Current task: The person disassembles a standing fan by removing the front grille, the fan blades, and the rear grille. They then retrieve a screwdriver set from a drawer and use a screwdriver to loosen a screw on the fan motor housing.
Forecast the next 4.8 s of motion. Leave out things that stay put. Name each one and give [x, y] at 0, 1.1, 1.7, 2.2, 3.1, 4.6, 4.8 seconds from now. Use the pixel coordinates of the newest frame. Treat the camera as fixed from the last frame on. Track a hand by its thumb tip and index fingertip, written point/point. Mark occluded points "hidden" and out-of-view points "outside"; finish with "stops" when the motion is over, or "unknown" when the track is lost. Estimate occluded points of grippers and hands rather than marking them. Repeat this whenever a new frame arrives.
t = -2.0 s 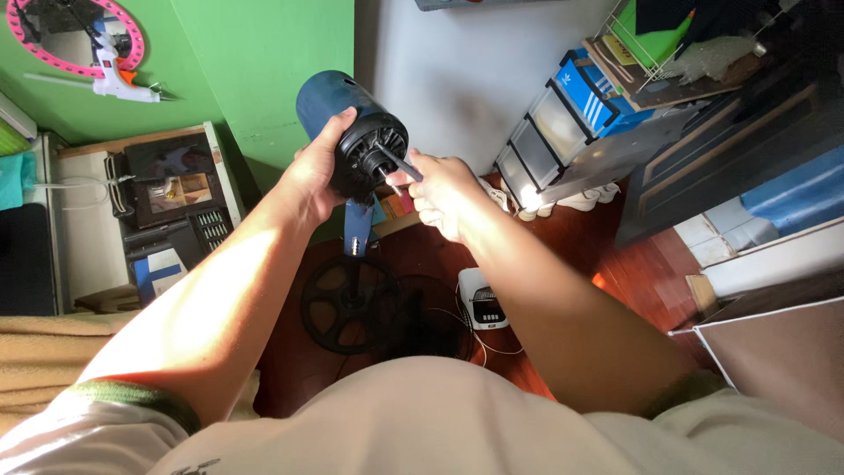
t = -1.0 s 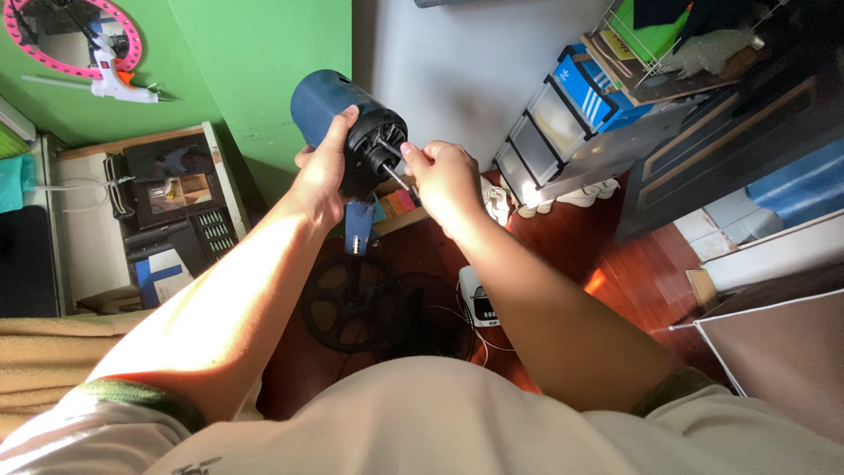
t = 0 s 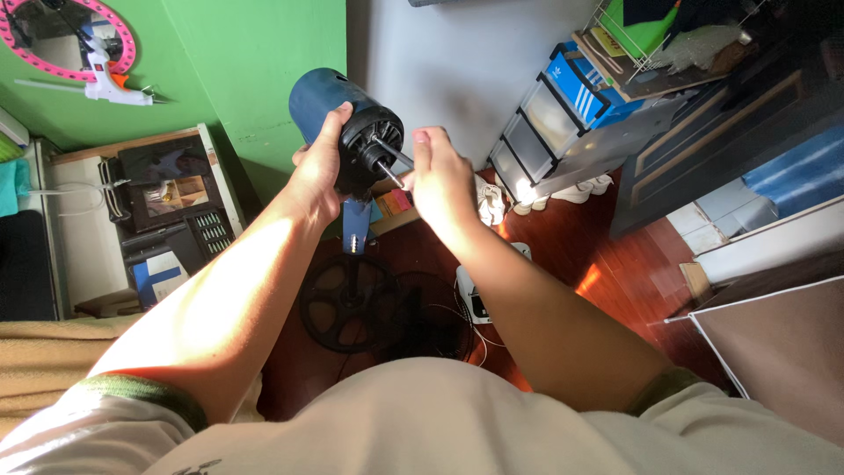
slim dark gray screwdriver: [400, 157] [396, 154] [398, 177] [394, 187] [364, 191] [362, 226] [361, 224]
left hand: [347, 103]/[315, 150] [371, 128]/[377, 158] [374, 142]/[390, 152] [376, 141]/[388, 155] [358, 137]/[381, 156] [365, 154]/[377, 172] [366, 155]/[376, 175]
right hand: [417, 133]/[414, 133] [386, 162]/[392, 134] [406, 169]/[399, 194] [406, 166]/[390, 194] [377, 139]/[380, 150] [365, 133]/[372, 145] [364, 136]/[371, 143]

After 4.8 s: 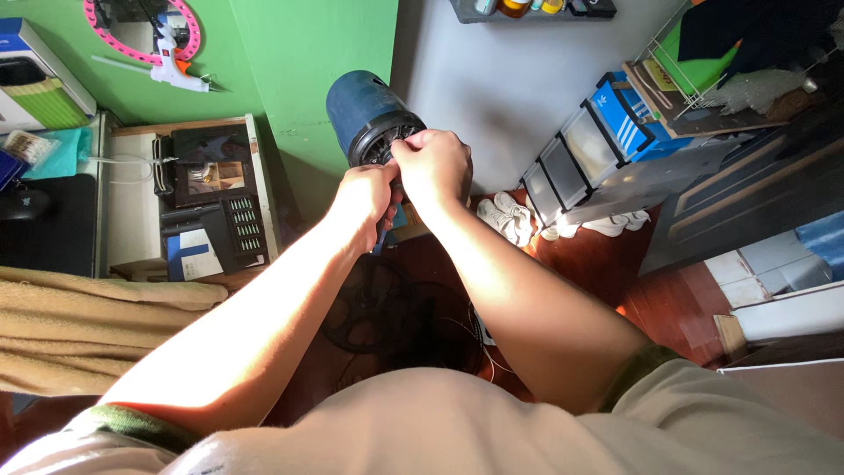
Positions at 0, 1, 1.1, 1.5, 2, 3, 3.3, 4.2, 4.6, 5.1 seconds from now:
slim dark gray screwdriver: [382, 227] [383, 225] [384, 223] [384, 220] [383, 221] [395, 194] [405, 185] [430, 174] [432, 176] [433, 181]
left hand: [395, 161]/[403, 181] [391, 164]/[406, 185] [391, 164]/[407, 185] [391, 166]/[405, 186] [390, 163]/[404, 184] [373, 164]/[399, 163] [382, 163]/[407, 153] [338, 116]/[334, 176] [350, 116]/[335, 175] [357, 117]/[344, 174]
right hand: [396, 142]/[402, 149] [400, 143]/[414, 146] [401, 146]/[416, 148] [402, 152]/[419, 154] [397, 145]/[412, 150] [393, 209]/[394, 188] [415, 213]/[432, 209] [446, 182]/[430, 196] [446, 183]/[430, 196] [439, 173]/[426, 182]

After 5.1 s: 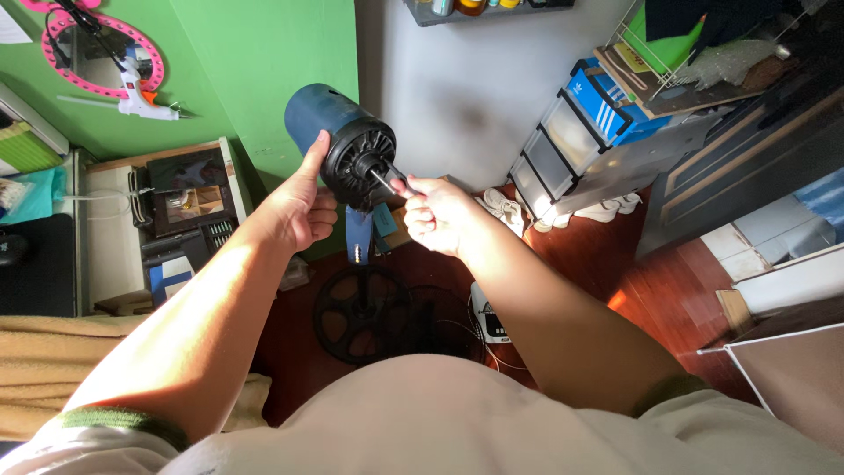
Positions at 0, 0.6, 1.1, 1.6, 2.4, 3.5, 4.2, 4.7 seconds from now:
slim dark gray screwdriver: [404, 185] [401, 175] [403, 178] [405, 179] [405, 178] [404, 193] [413, 206] [403, 204]
right hand: [409, 177]/[396, 187] [416, 176]/[412, 200] [414, 172]/[405, 175] [419, 164]/[408, 169] [398, 183]/[410, 156] [386, 166]/[389, 170] [389, 163]/[393, 173] [385, 163]/[392, 177]

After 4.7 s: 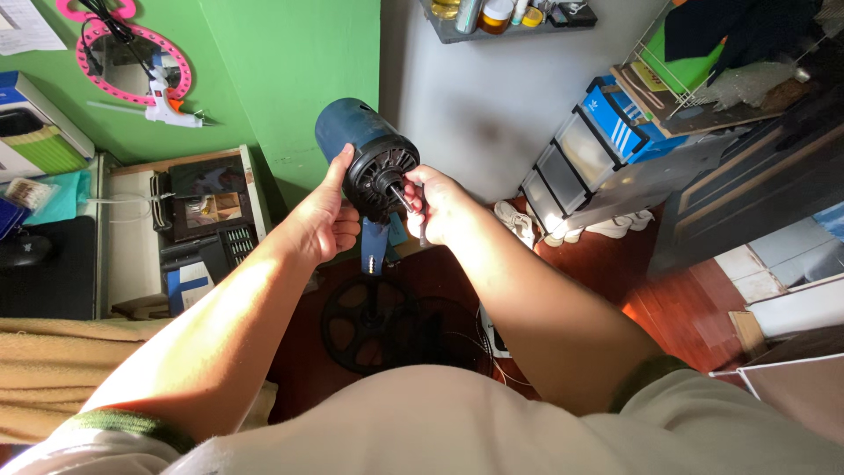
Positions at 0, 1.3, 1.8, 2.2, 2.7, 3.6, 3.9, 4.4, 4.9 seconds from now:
slim dark gray screwdriver: [423, 215] hidden [424, 222] [435, 215] [424, 211] [441, 230] [429, 202] [420, 185] [421, 190]
left hand: [344, 142]/[334, 199] [346, 141]/[349, 197] [346, 141]/[340, 197] [347, 141]/[352, 198] [348, 142]/[344, 198] [357, 213]/[361, 228] [392, 205]/[414, 200] [395, 191]/[419, 183] [395, 190]/[424, 185]
right hand: [407, 174]/[414, 188] [402, 163]/[417, 186] [411, 176]/[412, 189] [411, 170]/[411, 176] [408, 173]/[414, 181] [420, 194]/[415, 202] [430, 190]/[436, 214] [422, 191]/[419, 187] [417, 200]/[420, 189]

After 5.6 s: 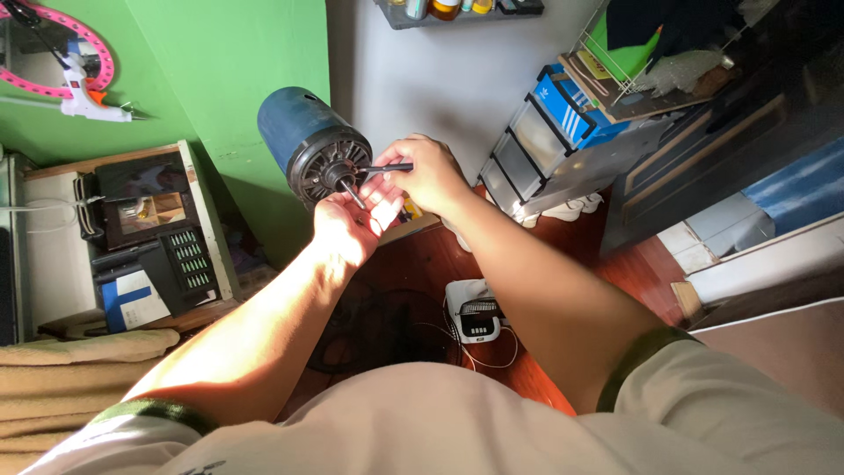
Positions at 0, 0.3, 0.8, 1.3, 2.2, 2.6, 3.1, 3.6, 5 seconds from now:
slim dark gray screwdriver: [390, 168] [400, 178] [400, 193] [337, 205] [342, 198] [338, 192] [354, 189] [357, 201] [361, 210]
left hand: [349, 193]/[379, 179] [348, 194]/[376, 181] [358, 213]/[372, 218] [276, 155]/[308, 203] [286, 153]/[318, 199] [291, 155]/[318, 196] [295, 155]/[330, 199] [331, 184]/[346, 214] [342, 187]/[352, 210]
right hand: [388, 178]/[382, 165] [395, 188]/[389, 177] [400, 204]/[398, 212] [347, 198]/[325, 216] [352, 190]/[330, 201] [340, 197]/[344, 205] [355, 190]/[360, 174] [346, 197]/[352, 184] [367, 217]/[364, 219]

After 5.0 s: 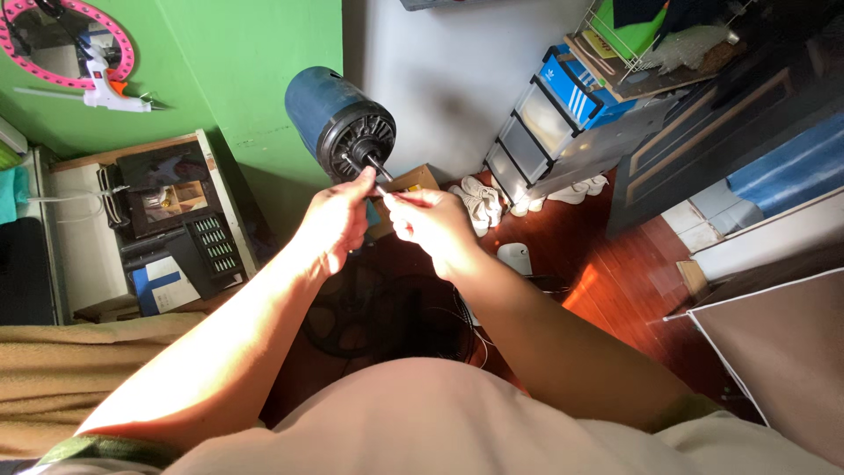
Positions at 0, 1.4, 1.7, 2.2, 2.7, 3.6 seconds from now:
slim dark gray screwdriver: [385, 194] [376, 211] [375, 208] [379, 205] [378, 213] [367, 202]
left hand: [367, 170]/[376, 194] [360, 177]/[375, 188] [360, 172]/[360, 192] [360, 173]/[358, 194] [352, 181]/[362, 189] [343, 166]/[348, 178]
right hand: [391, 201]/[387, 203] [381, 209]/[372, 217] [387, 212]/[376, 210] [380, 211]/[382, 211] [383, 206]/[374, 210] [375, 213]/[365, 208]

